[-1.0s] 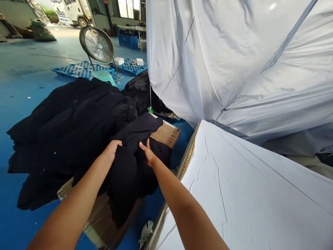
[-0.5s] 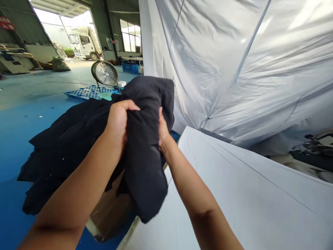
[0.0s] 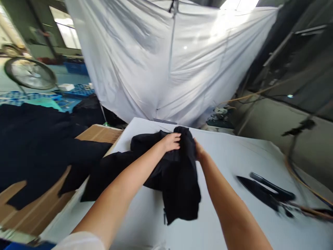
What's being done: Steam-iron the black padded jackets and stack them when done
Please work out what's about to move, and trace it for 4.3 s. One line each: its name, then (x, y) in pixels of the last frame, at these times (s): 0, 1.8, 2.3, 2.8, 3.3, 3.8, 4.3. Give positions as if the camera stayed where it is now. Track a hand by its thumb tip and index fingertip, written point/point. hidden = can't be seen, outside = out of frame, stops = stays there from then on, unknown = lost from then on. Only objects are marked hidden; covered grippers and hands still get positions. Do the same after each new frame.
black padded jacket: (169, 167) (209, 183) (205, 168) (201, 184) (202, 180) (200, 184) (195, 203)
left hand: (180, 135)/(181, 137) (191, 160)/(181, 147) (176, 159)/(177, 153) (179, 159)/(185, 145) (186, 158)/(194, 151) (196, 149)/(195, 149) (183, 158)/(180, 155)
right hand: (196, 143)/(186, 148) (232, 186)/(238, 187) unknown

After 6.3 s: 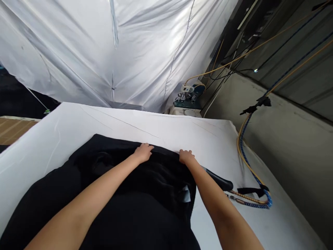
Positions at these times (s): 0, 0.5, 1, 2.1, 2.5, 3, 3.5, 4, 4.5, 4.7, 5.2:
black padded jacket: (122, 201) (120, 190) (118, 193) (125, 188) (120, 189) (114, 193) (121, 213) (110, 203) (111, 192) (107, 193) (98, 192)
black steam iron: (220, 182) (220, 182) (220, 182) (206, 153) (189, 152) (191, 153) (166, 145) (141, 141) (121, 137) (115, 138) (93, 140)
left hand: (151, 155)/(153, 146) (171, 167)/(168, 151) (173, 176)/(171, 156) (176, 180)/(169, 154) (171, 182)/(163, 156) (166, 184)/(155, 161) (158, 174)/(149, 167) (99, 142)/(100, 141) (94, 136)/(96, 140) (89, 137)/(90, 141) (75, 147)/(77, 153)
right hand: (180, 158)/(179, 153) (187, 164)/(185, 162) (191, 159)/(190, 158) (198, 150)/(203, 151) (181, 153)/(184, 151) (182, 152)/(187, 150) (158, 145)/(163, 142) (138, 140)/(145, 137) (122, 139)/(131, 136) (117, 139)/(127, 137) (98, 145)/(110, 139)

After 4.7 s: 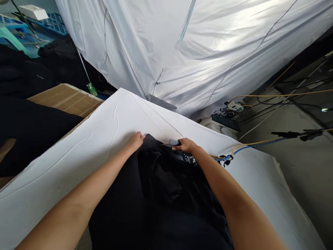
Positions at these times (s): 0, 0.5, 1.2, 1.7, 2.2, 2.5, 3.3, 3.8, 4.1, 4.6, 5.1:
black padded jacket: (156, 201) (153, 200) (152, 192) (150, 193) (146, 194) (149, 191) (154, 190) (157, 191) (151, 193) (154, 193) (154, 193)
black steam iron: (178, 151) (164, 148) (158, 142) (156, 148) (151, 147) (157, 141) (175, 142) (173, 148) (169, 146) stops
left hand: (144, 136)/(141, 138) (133, 143)/(133, 149) (127, 145)/(126, 148) (118, 140)/(118, 143) (108, 138)/(108, 138) (124, 143)/(121, 146) (141, 135)/(140, 136) (148, 135)/(145, 135) (144, 153)/(142, 145) (140, 152)/(138, 145) (140, 147)/(138, 146)
right hand: (172, 149)/(177, 147) (157, 150)/(163, 144) (149, 145)/(155, 140) (147, 152)/(153, 145) (142, 150)/(149, 144) (146, 142)/(155, 139) (167, 140)/(174, 139) (166, 148)/(172, 144) (162, 144)/(168, 142) (161, 152)/(165, 146) (161, 149)/(166, 144)

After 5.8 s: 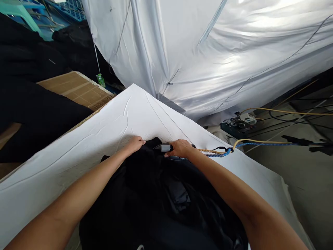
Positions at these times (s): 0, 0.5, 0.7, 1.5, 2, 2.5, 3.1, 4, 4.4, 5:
black padded jacket: (159, 201) (160, 202) (158, 205) (163, 211) (168, 216) (184, 234) (192, 237) outside outside (190, 223)
black steam iron: (171, 152) (178, 153) (181, 154) (227, 188) (262, 234) outside (261, 237) outside stops
left hand: (145, 142)/(142, 145) (144, 142)/(141, 145) (144, 143)/(142, 146) (168, 149)/(170, 149) (192, 166)/(191, 164) (224, 191)/(222, 190) (228, 186)/(228, 185) (199, 203)/(197, 193) (174, 217)/(182, 178) (202, 148)/(208, 135)
right hand: (164, 156)/(169, 149) (173, 154)/(178, 149) (172, 154)/(177, 150) (218, 185)/(219, 179) (251, 225)/(253, 223) (262, 239)/(262, 236) (249, 226)/(248, 222) (226, 238)/(226, 205) (213, 243)/(220, 211) (250, 180)/(260, 166)

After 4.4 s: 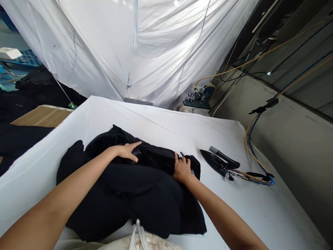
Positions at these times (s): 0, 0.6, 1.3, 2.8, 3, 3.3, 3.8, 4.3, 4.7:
black padded jacket: (133, 187) (145, 164) (142, 169) (144, 142) (145, 145) (145, 145) (149, 147) stops
left hand: (132, 164)/(140, 142) (138, 113)/(142, 103) (120, 150)/(126, 147) unknown
right hand: (172, 174)/(176, 154) (182, 122)/(186, 110) (167, 161)/(163, 155) (188, 174)/(187, 173) (198, 188)/(197, 194) (202, 167)/(200, 171) (203, 175)/(199, 173) (206, 177)/(203, 169) (208, 159)/(211, 158)

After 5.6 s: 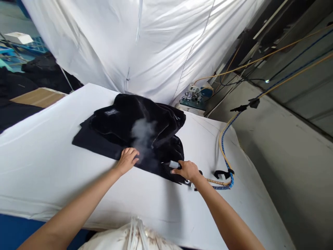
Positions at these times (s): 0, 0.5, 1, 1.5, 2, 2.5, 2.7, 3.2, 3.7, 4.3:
black padded jacket: (138, 138) (141, 136) (139, 134) (135, 129) (131, 127) (129, 126) (128, 125) (125, 123) (122, 123) (124, 126)
black steam iron: (178, 172) (181, 171) (159, 166) (137, 157) (119, 147) (107, 141) (106, 141) (105, 141) (104, 139) (90, 143)
left hand: (137, 158)/(139, 155) (121, 155)/(119, 144) (120, 156)/(113, 141) (116, 156)/(111, 140) (95, 148)/(97, 136) (80, 121)/(82, 120) unknown
right hand: (173, 171)/(178, 168) (174, 165)/(180, 167) (151, 164)/(159, 162) (129, 154)/(139, 153) (110, 143)/(122, 143) (97, 133)/(112, 136) (97, 135)/(111, 138) (96, 135)/(110, 139) (95, 131)/(110, 135) (80, 137)/(96, 139)

